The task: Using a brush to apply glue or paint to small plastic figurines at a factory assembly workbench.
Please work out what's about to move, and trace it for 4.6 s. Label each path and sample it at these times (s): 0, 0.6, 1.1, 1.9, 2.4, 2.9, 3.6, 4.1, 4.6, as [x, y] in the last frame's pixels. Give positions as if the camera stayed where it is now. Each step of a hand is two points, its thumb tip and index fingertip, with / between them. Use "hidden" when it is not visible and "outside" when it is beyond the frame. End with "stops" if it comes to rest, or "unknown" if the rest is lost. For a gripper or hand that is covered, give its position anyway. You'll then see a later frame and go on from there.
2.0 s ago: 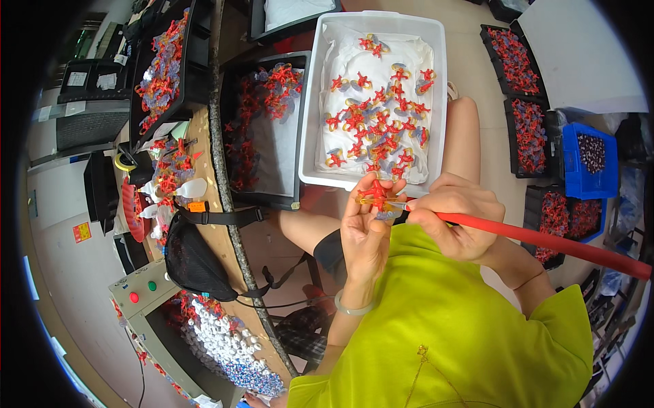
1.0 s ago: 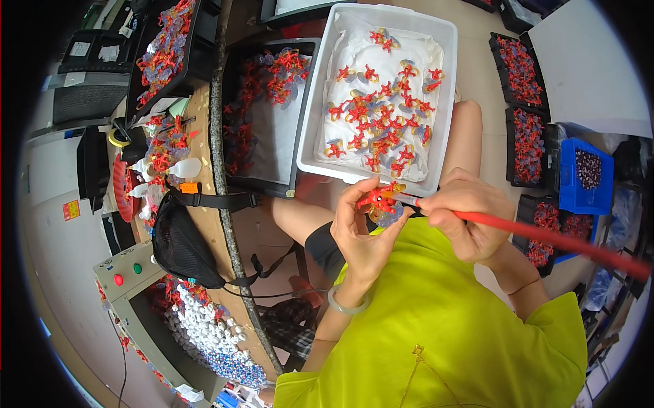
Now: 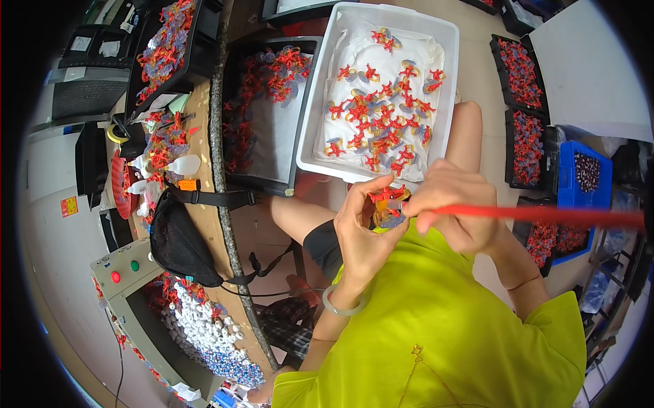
red-handled paintbrush: [521, 213] [522, 199] [536, 145] [532, 155] [478, 212] [495, 229] [510, 215] [508, 226] [454, 194]
red figurine on translucent base: [387, 204] [382, 197] [353, 128] hidden hidden hidden hidden hidden hidden
red figurine on translucent base: hidden hidden hidden [273, 107] [356, 188] [368, 195] [377, 195] stops
left hand: [408, 216]/[387, 178] [404, 212]/[382, 174] [368, 146]/[349, 114] [288, 110]/[262, 103] [382, 190]/[344, 163] [397, 204]/[354, 169] [397, 208]/[367, 167] [403, 207]/[373, 165] [403, 217]/[374, 165]
right hand: [413, 221]/[418, 212] [426, 194]/[431, 195] [494, 145]/[481, 149] [492, 156]/[482, 163] [403, 188]/[404, 177] [417, 213]/[420, 210] [430, 202]/[432, 197] [420, 217]/[425, 206] [412, 177]/[415, 169]

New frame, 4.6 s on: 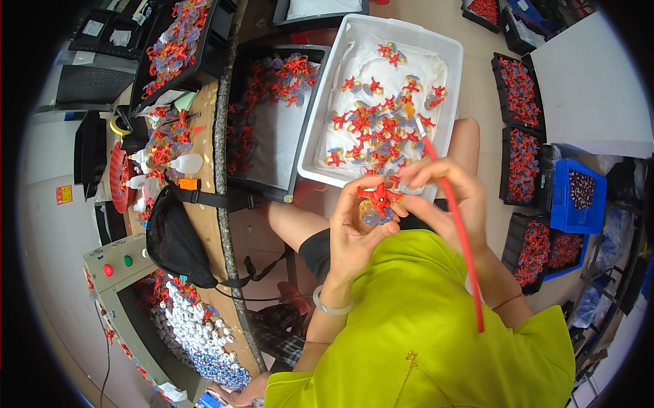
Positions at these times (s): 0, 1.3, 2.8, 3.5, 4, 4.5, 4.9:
red-handled paintbrush: [453, 206] [468, 185] [497, 185] [488, 196] [444, 205] [507, 220] [512, 213]
red figurine on translucent base: [378, 203] [172, 58] hidden hidden hidden hidden hidden
red figurine on translucent base: hidden hidden hidden [294, 149] [386, 192] [383, 191] [388, 193]
white tray liner sheet: [274, 138] [274, 138] [286, 131] [273, 135] stops
left hand: [403, 227]/[376, 176] [143, 91]/[177, 61] [286, 165]/[269, 159] [302, 162]/[275, 134] [380, 207]/[376, 181] [381, 208]/[375, 175] [388, 209]/[382, 176]
right hand: [413, 188]/[416, 181] [431, 159]/[452, 168] [466, 149]/[479, 159] [456, 167]/[452, 160] [404, 188]/[411, 182] [441, 218]/[430, 204] [444, 211]/[439, 203]

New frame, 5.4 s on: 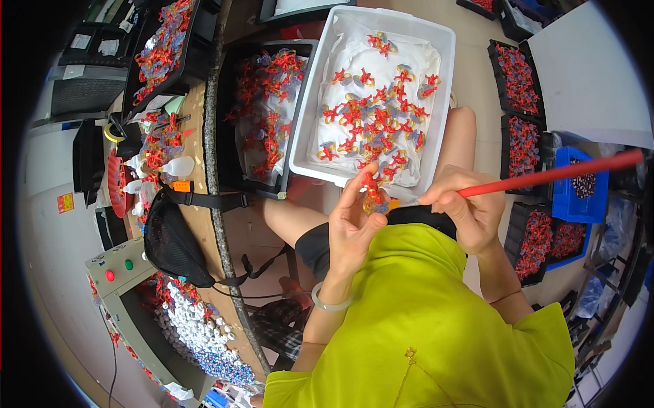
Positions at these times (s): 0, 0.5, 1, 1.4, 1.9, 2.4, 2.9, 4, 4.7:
red-handled paintbrush: [516, 183] [510, 194] [505, 190] [490, 147] [487, 154] [493, 131] [136, 116] [107, 116] [109, 124]
red figurine on translucent base: [375, 195] [376, 202] [381, 206] [376, 209] [383, 216] [354, 214] [299, 206] [302, 217] [301, 216]
left hand: [387, 215]/[369, 167] [406, 215]/[367, 173] [395, 214]/[375, 179] [399, 214]/[385, 188] [390, 222]/[360, 178] [364, 222]/[329, 178] [287, 212]/[300, 193] [294, 218]/[303, 211] [292, 216]/[302, 209]
right hand: [432, 197]/[423, 197] [422, 200]/[421, 199] [394, 208]/[398, 202] [400, 198]/[401, 196] [460, 165]/[430, 180] [407, 169]/[398, 183] [162, 139]/[170, 150] [122, 128]/[123, 121] [127, 138]/[128, 123]

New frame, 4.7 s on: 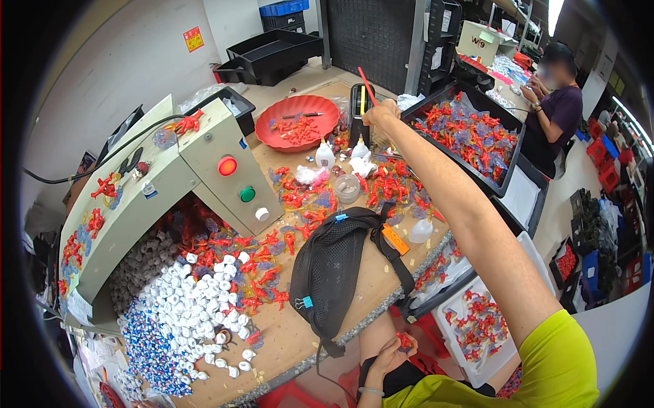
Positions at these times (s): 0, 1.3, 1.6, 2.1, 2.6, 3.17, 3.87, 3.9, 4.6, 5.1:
red-handled paintbrush: [370, 92] [509, 327] [508, 328] [505, 321] [516, 316] [509, 318] [559, 353] [560, 354] [572, 351] [572, 364]
red figurine on translucent base: [405, 343] [492, 359] [493, 361] [493, 357] [497, 348] [495, 356] [461, 185] [446, 170] hidden hidden
left hand: [397, 337]/[411, 340] [497, 372]/[492, 348] [489, 373]/[494, 348] [482, 367]/[502, 343] [484, 369]/[496, 347] [490, 379]/[493, 354] [463, 179]/[458, 181] [454, 158]/[447, 164] unknown
right hand: [363, 121]/[376, 115] [499, 363]/[512, 346] [500, 362]/[512, 350] [495, 357]/[507, 346] [493, 348]/[504, 337] [492, 352]/[501, 339] [552, 357]/[537, 356] [552, 358]/[537, 356] [562, 349]/[547, 347] [564, 362]/[549, 358]

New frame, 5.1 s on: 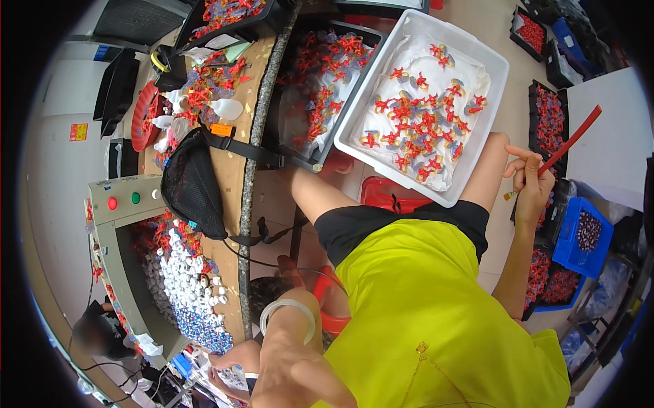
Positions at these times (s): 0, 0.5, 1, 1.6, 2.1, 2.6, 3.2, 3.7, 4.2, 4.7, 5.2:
red-handled paintbrush: [557, 155] [557, 187] [530, 205] [504, 175] [522, 178] [541, 180] [534, 165] [536, 172] [481, 205] [464, 206] [495, 184]
red figurine on translucent base: hidden hidden hidden [378, 157] [397, 178] [402, 184] [409, 185] [409, 180] [415, 184] [409, 190] [230, 10]
right hand: [538, 153]/[511, 148] [565, 171]/[527, 152] [532, 182]/[490, 177] [464, 171]/[451, 165] [440, 178]/[440, 179] [453, 165]/[453, 165] [456, 184]/[455, 184] [462, 181]/[457, 180] [432, 175]/[441, 171] [423, 175]/[437, 181] [463, 152]/[475, 152]

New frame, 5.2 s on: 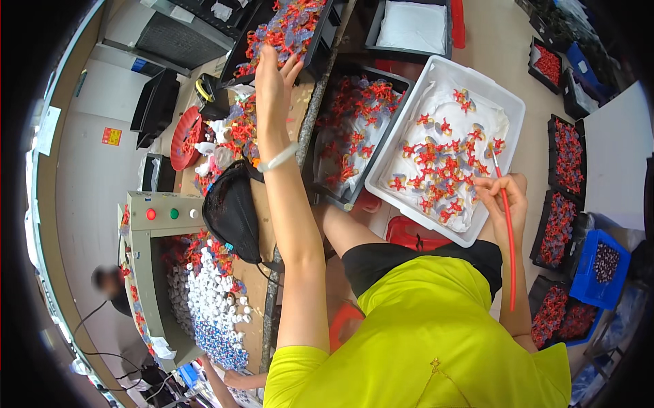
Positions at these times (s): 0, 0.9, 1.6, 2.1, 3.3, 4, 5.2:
red-handled paintbrush: [508, 222] [524, 234] [481, 231] [484, 235] [534, 210] [525, 173] [492, 252]
red figurine on translucent base: hidden hidden [439, 208] [438, 193] [430, 204] [432, 211] [444, 203]
left hand: [262, 46]/[279, 46] [349, 158]/[344, 148] [450, 215]/[451, 196] [443, 207]/[442, 188] [433, 218]/[435, 200] [433, 218]/[437, 209] [431, 217]/[420, 192]
right hand: [481, 194]/[491, 194] [509, 201]/[517, 207] [455, 202]/[467, 200] [450, 201]/[464, 206] [473, 211]/[467, 211] [474, 214]/[473, 215] [460, 207]/[471, 207]

